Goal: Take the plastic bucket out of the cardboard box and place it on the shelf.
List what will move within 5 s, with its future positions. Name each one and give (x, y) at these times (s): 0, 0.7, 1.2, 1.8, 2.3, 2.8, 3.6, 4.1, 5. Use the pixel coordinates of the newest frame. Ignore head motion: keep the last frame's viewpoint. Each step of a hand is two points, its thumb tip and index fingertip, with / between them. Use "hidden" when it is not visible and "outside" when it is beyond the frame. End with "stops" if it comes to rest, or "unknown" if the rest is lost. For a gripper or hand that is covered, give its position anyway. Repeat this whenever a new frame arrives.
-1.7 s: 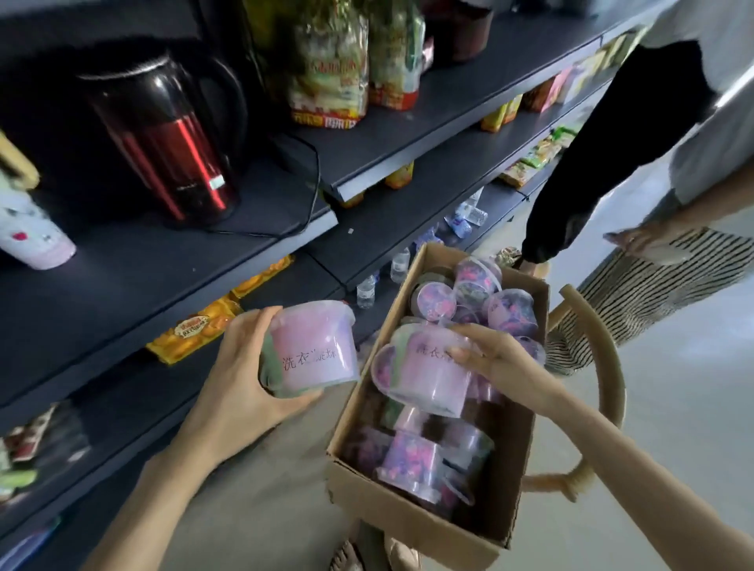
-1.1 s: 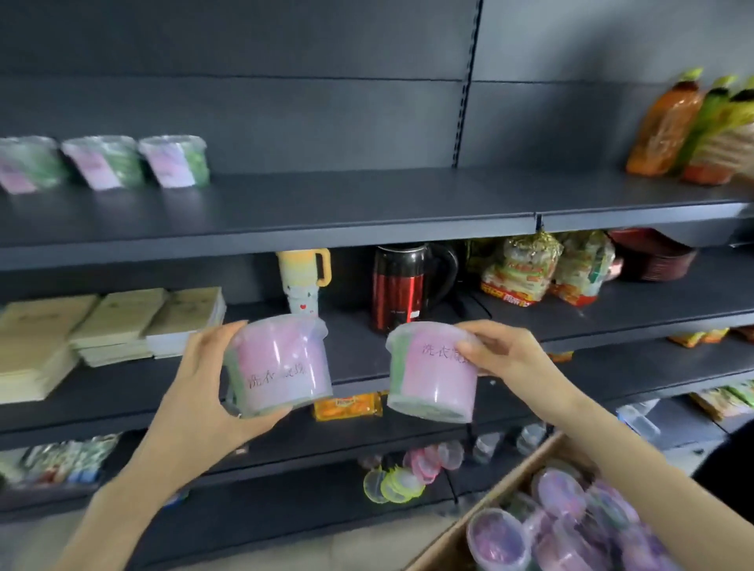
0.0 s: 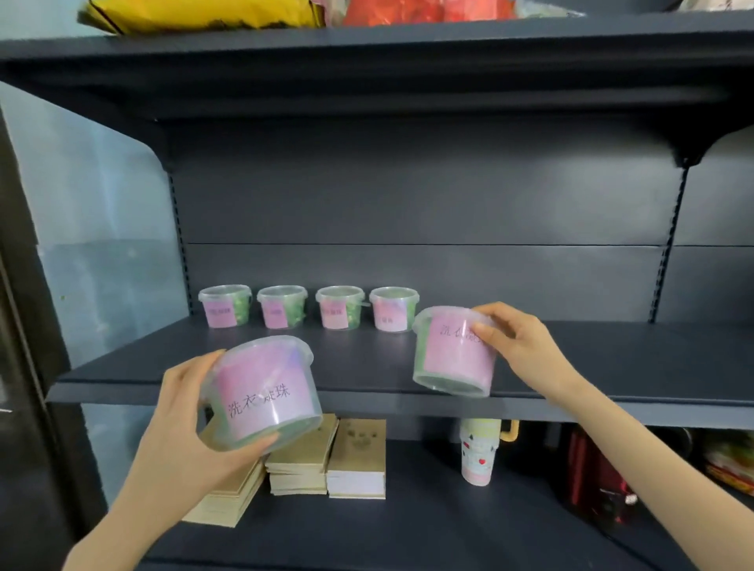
pink-labeled bucket of green pods: (455, 351) (455, 313) (445, 310) stops
pink-labeled bucket of green pods: (264, 392) (291, 331) (308, 323) (369, 333) (439, 333) (507, 317) (504, 310) stops
left hand: (274, 449)/(235, 350) (305, 359)/(275, 299) (316, 350)/(297, 290) (356, 365)/(349, 297) (376, 339)/(376, 293) (351, 313)/(348, 289) (327, 314)/(326, 295) (361, 361)/(347, 345) outside/(585, 564)
right hand: (473, 324)/(465, 320) (452, 298)/(452, 298) (441, 311)/(438, 289) (377, 360)/(378, 289) (439, 357)/(437, 300) (509, 326)/(506, 305) (520, 306)/(528, 294) (611, 419)/(646, 392) outside

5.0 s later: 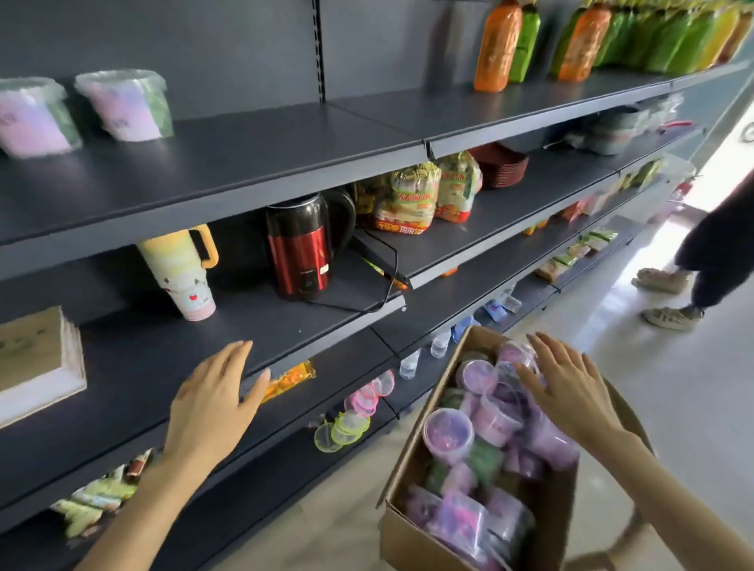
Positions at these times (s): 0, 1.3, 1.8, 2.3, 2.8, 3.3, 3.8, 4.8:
pink-labeled bucket of green pods: hidden (500, 509) (504, 490) (505, 458) (467, 420) (432, 406) (433, 404) (426, 405)
pink-labeled bucket of green pods: hidden (489, 449) (489, 449) (487, 450) (486, 451) (484, 453) (489, 467) (491, 464)
left hand: (266, 370)/(245, 347) (434, 493)/(442, 439) (454, 461)/(453, 421) (499, 482)/(501, 413) (465, 442)/(467, 394) (436, 425)/(424, 381) (438, 425)/(427, 379) (433, 429)/(424, 381)
right hand: (515, 364)/(529, 333) (496, 562)/(516, 504) (494, 510)/(517, 480) (504, 487)/(524, 440) (479, 463)/(496, 415) (474, 465)/(505, 452) (482, 485)/(513, 476) (493, 477)/(497, 464)

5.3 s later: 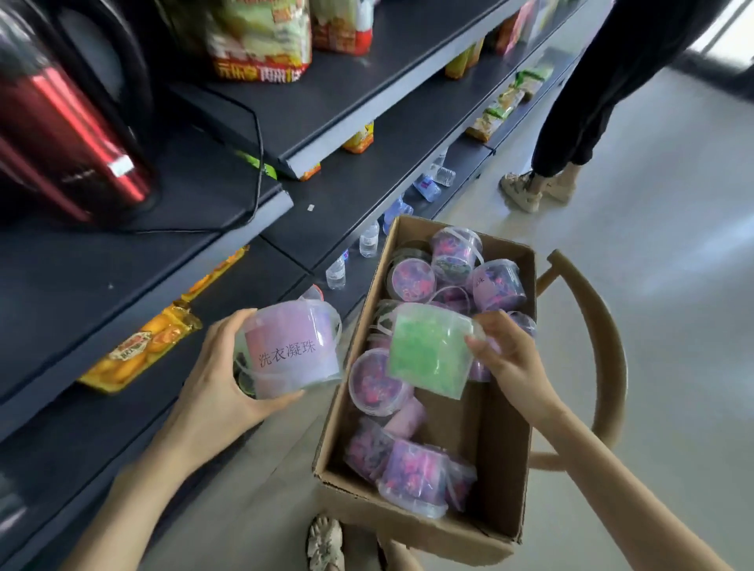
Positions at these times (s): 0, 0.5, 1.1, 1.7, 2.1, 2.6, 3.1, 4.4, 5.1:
pink-labeled bucket of green pods: (290, 347) outside hidden hidden hidden hidden hidden hidden outside
pink-labeled bucket of green pods: (432, 350) (271, 134) hidden hidden hidden hidden outside outside outside
left hand: (310, 402)/(261, 307) outside unknown
right hand: (460, 333)/(463, 332) (363, 71)/(327, 88) unknown

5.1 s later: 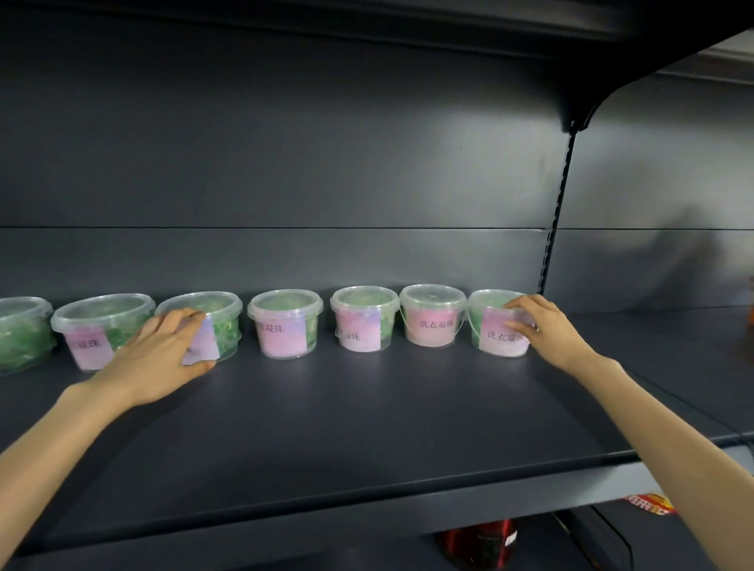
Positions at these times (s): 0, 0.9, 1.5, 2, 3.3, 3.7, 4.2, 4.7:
left hand: (217, 356)/(205, 303) (169, 403)/(169, 364) outside/(279, 541) outside outside outside outside outside
right hand: (512, 323)/(505, 310) (511, 379)/(523, 339) outside outside outside outside outside outside

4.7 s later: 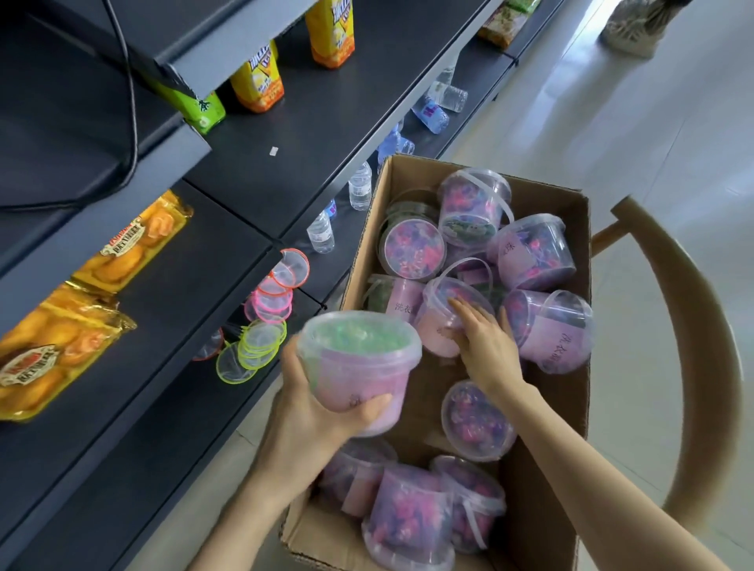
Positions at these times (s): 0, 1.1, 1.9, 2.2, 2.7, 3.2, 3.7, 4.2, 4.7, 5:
pink-labeled bucket of green pods: (359, 370) (263, 326) outside hidden hidden hidden hidden hidden hidden hidden
pink-labeled bucket of green pods: (394, 298) (387, 319) (236, 316) hidden hidden hidden hidden hidden hidden hidden
pink-labeled bucket of purple pods: (451, 316) (426, 429) (426, 429) (426, 429) hidden hidden hidden hidden hidden hidden
left hand: (389, 411)/(326, 329) (276, 334)/(263, 301) outside unknown
right hand: (453, 330)/(453, 297) (394, 307)/(395, 296) (206, 291)/(224, 261) unknown

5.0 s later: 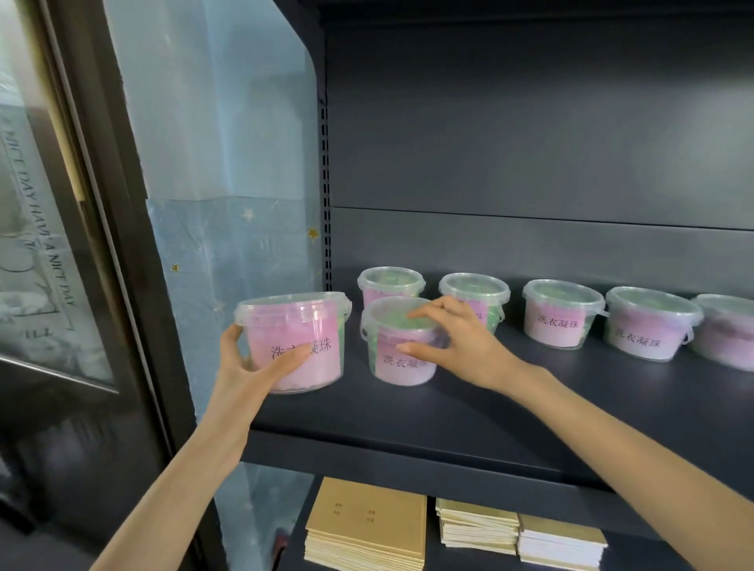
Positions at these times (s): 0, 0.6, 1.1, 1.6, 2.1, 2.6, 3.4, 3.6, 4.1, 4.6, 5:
pink-labeled bucket of green pods: (295, 341) (379, 326) (502, 322) (489, 353) (448, 334) (446, 331) (446, 331) (446, 331) hidden hidden hidden
pink-labeled bucket of green pods: (402, 340) (403, 340) (404, 339) (388, 335) (360, 328) (359, 329) (431, 366) (431, 366) hidden hidden hidden
left hand: (310, 359)/(262, 308) (398, 348)/(357, 289) (406, 337)/(394, 294) (394, 333)/(396, 309) (363, 328)/(367, 305) (355, 337)/(360, 303) outside/(566, 502) outside outside outside outside
right hand: (401, 349)/(403, 319) (411, 400)/(426, 264) (521, 382)/(538, 279) (499, 403)/(507, 324) (461, 344)/(462, 319) (525, 365)/(525, 323) outside unknown

